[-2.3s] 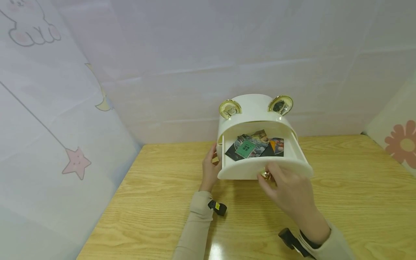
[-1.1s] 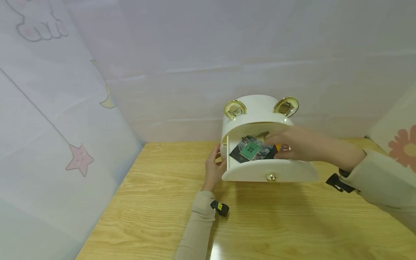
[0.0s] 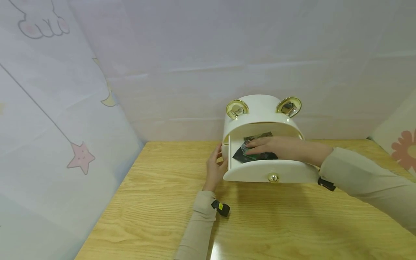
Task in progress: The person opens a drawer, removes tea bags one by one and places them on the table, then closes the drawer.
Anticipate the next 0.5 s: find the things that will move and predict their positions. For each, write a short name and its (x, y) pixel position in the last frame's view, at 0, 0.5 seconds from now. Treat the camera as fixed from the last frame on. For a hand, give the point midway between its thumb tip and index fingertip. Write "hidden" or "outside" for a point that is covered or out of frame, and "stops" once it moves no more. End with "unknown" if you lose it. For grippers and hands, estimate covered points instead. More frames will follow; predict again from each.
right hand: (257, 160) (263, 149)

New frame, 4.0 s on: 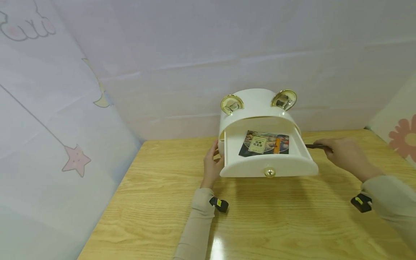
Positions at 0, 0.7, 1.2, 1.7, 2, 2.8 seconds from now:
dark tea bag with green label: (317, 147) (311, 153) (311, 155) (312, 155) (312, 155) (313, 161)
right hand: (325, 147) (313, 157) (312, 167) unknown

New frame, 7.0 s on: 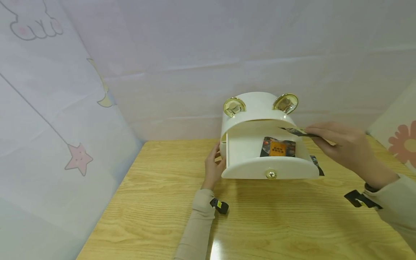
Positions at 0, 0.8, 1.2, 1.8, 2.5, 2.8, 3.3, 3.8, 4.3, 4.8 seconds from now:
dark tea bag with pale yellow label: (300, 132) (335, 129) (337, 135) (334, 151) (332, 158) (332, 160) (334, 163) (336, 164) stops
right hand: (314, 134) (344, 129) (345, 134) (343, 152) (343, 159) (344, 165) (345, 170) (346, 171) (336, 152) (324, 143)

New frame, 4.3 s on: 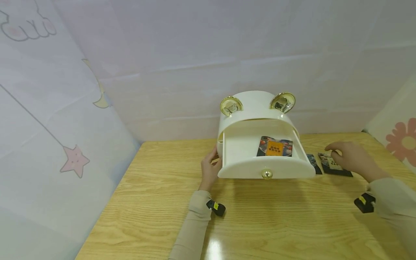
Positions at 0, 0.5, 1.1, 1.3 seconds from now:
right hand: (334, 151) (321, 143) (296, 147) (287, 149)

